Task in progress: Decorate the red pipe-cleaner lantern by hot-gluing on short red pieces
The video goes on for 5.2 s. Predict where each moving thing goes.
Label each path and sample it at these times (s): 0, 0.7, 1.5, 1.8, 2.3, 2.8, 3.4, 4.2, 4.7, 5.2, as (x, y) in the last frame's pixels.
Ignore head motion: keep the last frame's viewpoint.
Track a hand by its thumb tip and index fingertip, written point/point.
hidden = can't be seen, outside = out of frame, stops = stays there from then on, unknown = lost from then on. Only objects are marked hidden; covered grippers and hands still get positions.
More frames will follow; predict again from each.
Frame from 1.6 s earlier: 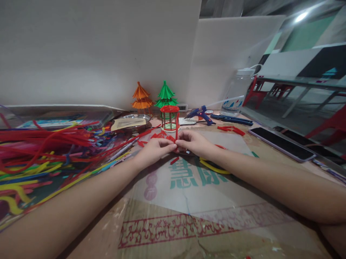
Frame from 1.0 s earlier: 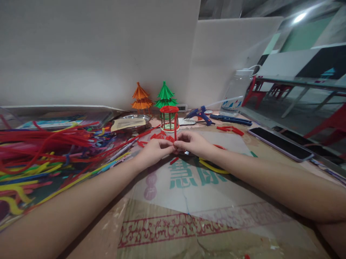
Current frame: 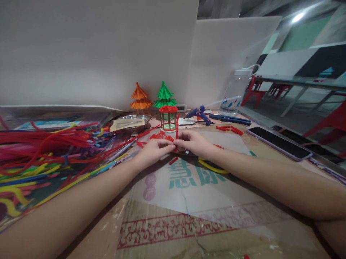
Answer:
scissors with yellow and red handles: (203, 162) (203, 162) (207, 147) (209, 142) (208, 146) (205, 149) stops
long red pipe cleaner: (177, 131) (176, 128) (168, 126) (169, 125) (176, 127) (179, 128) stops
left hand: (178, 147)/(178, 150) (177, 146)/(175, 150) (172, 139)/(172, 143) (173, 140)/(172, 143) (176, 145)/(175, 149) (178, 149)/(177, 151) stops

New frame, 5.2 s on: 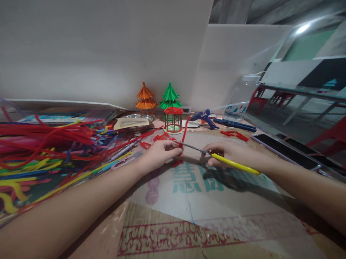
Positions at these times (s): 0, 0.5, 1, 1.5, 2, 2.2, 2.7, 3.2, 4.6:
scissors with yellow and red handles: (211, 154) (210, 155) (204, 156) (202, 165) stops
long red pipe cleaner: (185, 130) (189, 130) (189, 130) (189, 130) (184, 129) (183, 127) (186, 131) (183, 133) (184, 140)
short red pipe-cleaner piece: hidden (176, 141) (166, 135) (168, 136) (176, 142) (176, 141) (179, 141) (178, 142) (176, 142)
left hand: (184, 151)/(182, 155) (181, 149)/(180, 152) (167, 138)/(170, 133) (169, 140)/(173, 135) (176, 143)/(180, 141) (177, 143)/(180, 144) (181, 144)/(181, 147) (180, 145)/(180, 148) (180, 151)/(181, 153)
right hand: (202, 164)/(203, 161) (200, 163)/(204, 161) (206, 160)/(198, 152) (199, 145)/(194, 143) (187, 132)/(184, 131) (180, 134)/(180, 136) (177, 142)/(183, 141) (176, 143)/(181, 143) (179, 136)/(184, 140)

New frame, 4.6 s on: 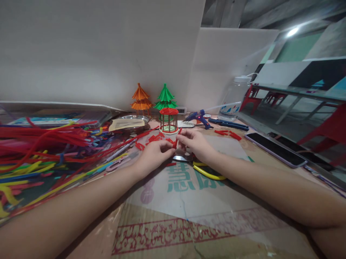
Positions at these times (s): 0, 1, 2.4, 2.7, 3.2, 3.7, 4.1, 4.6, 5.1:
long red pipe cleaner: (177, 140) (176, 141) (177, 133) (177, 134) (177, 134) (181, 137) (175, 134) stops
right hand: (173, 136)/(179, 140) (176, 132)/(178, 136) (172, 142)/(177, 144) (170, 142)/(176, 143) (170, 144)/(175, 144) (169, 142)/(175, 144) (183, 124)/(186, 129) (170, 153)/(174, 149) (170, 155)/(175, 147)

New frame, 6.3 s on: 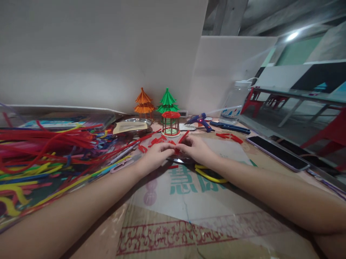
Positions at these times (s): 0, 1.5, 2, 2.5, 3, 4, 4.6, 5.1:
scissors with yellow and red handles: (198, 167) (196, 165) (215, 147) (208, 151) (205, 153) (205, 154) (205, 147) (195, 167)
long red pipe cleaner: (183, 138) (177, 135) (176, 133) (183, 135) (185, 136) (186, 136) (198, 128) (189, 133)
short red pipe-cleaner piece: (172, 143) hidden hidden hidden hidden hidden (165, 138) (164, 137)
left hand: (176, 151)/(180, 151) (178, 147)/(176, 149) (175, 145)/(175, 147) (178, 149)/(179, 152) (180, 150)/(181, 152) (181, 151)/(181, 151) (170, 141)/(170, 144) (165, 139)/(167, 135)
right hand: (175, 145)/(177, 148) (208, 165)/(188, 159) (210, 156)/(201, 146) (199, 159)/(201, 156) (198, 161)/(198, 157) (197, 162)/(198, 159) (195, 153)/(199, 154) (200, 170)/(188, 163)

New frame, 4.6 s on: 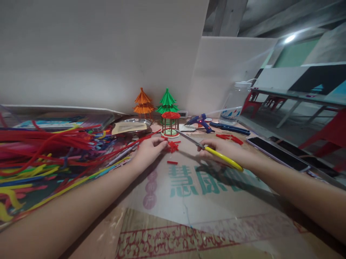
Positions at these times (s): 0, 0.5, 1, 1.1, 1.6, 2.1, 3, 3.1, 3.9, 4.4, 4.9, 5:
scissors with yellow and red handles: (205, 148) (195, 169) stops
long red pipe cleaner: (198, 129) (189, 134) (181, 139) (177, 139) (178, 146) (178, 142) (180, 146) (180, 146) (180, 144) (177, 143) stops
short red pipe-cleaner piece: (165, 139) (163, 138) (165, 140) (168, 141) (173, 144) (175, 147) (174, 144) (174, 144) (174, 144) hidden hidden hidden
left hand: (170, 142)/(170, 145) (165, 140)/(166, 136) (167, 142)/(169, 138) (169, 143)/(170, 142) (178, 145)/(175, 149) (180, 150)/(179, 151) (180, 152)/(180, 154) (179, 151)/(179, 154) (180, 151)/(178, 152) (181, 150)/(177, 152) stops
right hand: (195, 155)/(199, 155) (200, 172)/(188, 165) (181, 142)/(178, 139) (177, 143)/(176, 142) (179, 143)/(176, 143) (179, 139)/(176, 135) (178, 139)/(182, 147) (179, 139)/(181, 147) (175, 145)/(180, 147) (175, 147)/(179, 145) (176, 156)/(181, 155) (176, 154)/(181, 154)

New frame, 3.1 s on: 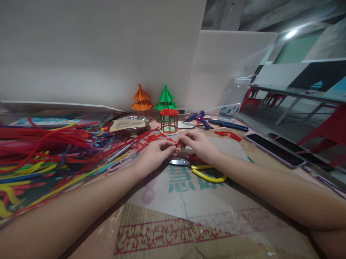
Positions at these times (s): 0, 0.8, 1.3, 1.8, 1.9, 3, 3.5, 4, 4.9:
long red pipe cleaner: (178, 142) (178, 141) (175, 140) (173, 139) (173, 139) (173, 139) (175, 137) (172, 139) (176, 143)
right hand: (177, 136)/(179, 143) (173, 142)/(179, 144) (173, 144)/(177, 141) (175, 153)/(179, 152) (175, 151)/(180, 151) (192, 217)/(188, 227) unknown

